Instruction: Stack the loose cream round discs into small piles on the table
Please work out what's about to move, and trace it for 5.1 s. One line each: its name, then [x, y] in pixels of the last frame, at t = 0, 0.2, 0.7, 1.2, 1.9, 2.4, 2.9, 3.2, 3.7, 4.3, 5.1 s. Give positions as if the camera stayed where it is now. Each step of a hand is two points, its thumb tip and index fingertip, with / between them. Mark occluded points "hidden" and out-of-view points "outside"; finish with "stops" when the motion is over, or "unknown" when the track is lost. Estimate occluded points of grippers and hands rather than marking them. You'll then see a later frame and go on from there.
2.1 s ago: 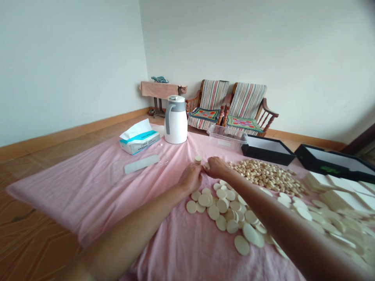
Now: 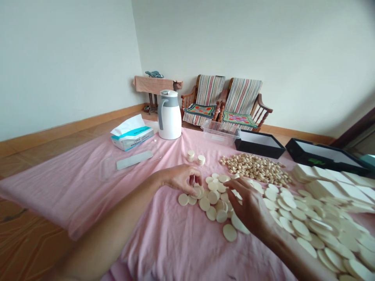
cream round disc: [198, 191] [195, 193] [185, 169] hidden hidden [184, 167] stops
cream round disc: hidden hidden [200, 192] [200, 193] [200, 184] [181, 164] [182, 167] [181, 166] [180, 166] [182, 164] [184, 166]
left hand: [196, 198]/[202, 188] [193, 201]/[202, 190] [186, 167]/[191, 168] [193, 192]/[203, 187] [197, 186]/[205, 183] [183, 167]/[181, 165] [186, 162]/[175, 165] [186, 170]/[179, 168] [177, 169]/[184, 168] [182, 169]/[186, 166] [199, 191]/[205, 189]
right hand: [230, 190]/[223, 189] [234, 191]/[227, 189] [235, 194]/[227, 191] [234, 195]/[227, 191] [234, 196]/[227, 193] [232, 196]/[225, 197] stops

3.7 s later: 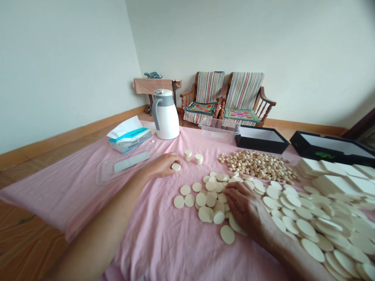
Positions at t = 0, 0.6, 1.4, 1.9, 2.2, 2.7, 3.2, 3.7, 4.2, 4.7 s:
cream round disc: [197, 187] [197, 187] [197, 187] [177, 161] [179, 164] [179, 165] hidden hidden hidden hidden
cream round disc: [185, 190] [185, 190] [185, 190] [185, 190] [185, 190] [185, 190] [183, 168] [179, 164] [179, 164] [177, 157]
left hand: [174, 170]/[181, 168] [179, 169]/[183, 166] [195, 191]/[202, 189] [176, 164]/[179, 161] [178, 168]/[183, 165] [180, 198]/[189, 190] [181, 174]/[187, 170] [177, 168]/[183, 165] [178, 168]/[186, 164] [177, 164]/[178, 159]

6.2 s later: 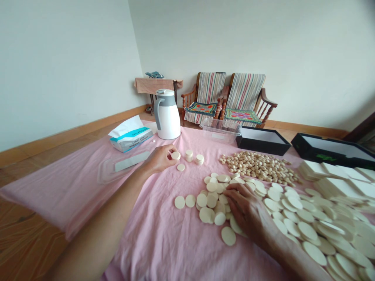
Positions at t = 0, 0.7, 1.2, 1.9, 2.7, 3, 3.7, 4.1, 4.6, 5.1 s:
cream round disc: [175, 155] [178, 158] [180, 164] [181, 160] [180, 166] [182, 166] stops
cream round disc: [190, 201] [190, 201] [190, 201] [190, 201] [190, 201] [190, 201] [190, 201] [190, 201] [190, 198] [195, 174]
left hand: [176, 161]/[177, 156] [179, 164]/[181, 159] [178, 169]/[186, 166] [181, 166]/[182, 162] [180, 172]/[183, 169] [183, 171]/[188, 167] [184, 171]/[188, 166] [191, 172]/[187, 168] [186, 201]/[192, 197] [195, 177]/[198, 176]

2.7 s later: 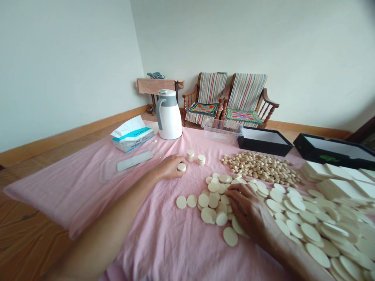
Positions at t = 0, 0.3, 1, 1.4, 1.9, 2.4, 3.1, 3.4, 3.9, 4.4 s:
cream round disc: [192, 201] [192, 201] [192, 201] [192, 201] [192, 198] [197, 174] [197, 175] hidden hidden hidden
cream round disc: [181, 202] [181, 202] [181, 202] [181, 202] [181, 202] [181, 202] [184, 193] [197, 175] [198, 174] hidden
left hand: [182, 172]/[184, 169] [184, 171]/[190, 167] [186, 171]/[189, 166] [192, 172]/[189, 168] [188, 201]/[193, 197] [197, 177]/[200, 176] [183, 194]/[185, 192] [193, 178]/[199, 175] [197, 176]/[201, 175] [212, 189]/[223, 191]

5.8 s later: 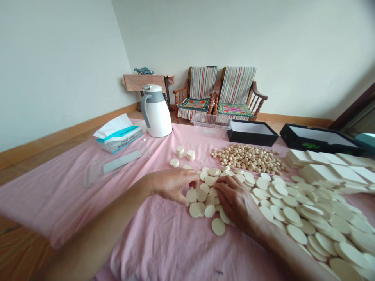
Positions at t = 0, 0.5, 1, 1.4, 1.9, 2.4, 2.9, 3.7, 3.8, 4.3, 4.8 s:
cream round disc: [192, 195] [185, 177] [186, 168] [186, 168] hidden hidden hidden hidden hidden hidden hidden
cream round disc: hidden [188, 182] [188, 182] [188, 182] [188, 183] [186, 166] [186, 165] hidden hidden hidden hidden
cream round disc: hidden hidden hidden hidden hidden hidden [205, 176] [195, 166] [194, 165] [189, 160] [186, 165]
left hand: [189, 204]/[197, 191] [186, 182]/[193, 180] [184, 168]/[192, 165] [186, 172]/[192, 168] [189, 187]/[186, 184] [183, 168]/[190, 163] [184, 170]/[193, 162] [204, 179]/[212, 178] [204, 180]/[211, 178] [185, 165]/[196, 159] [187, 171]/[196, 164]

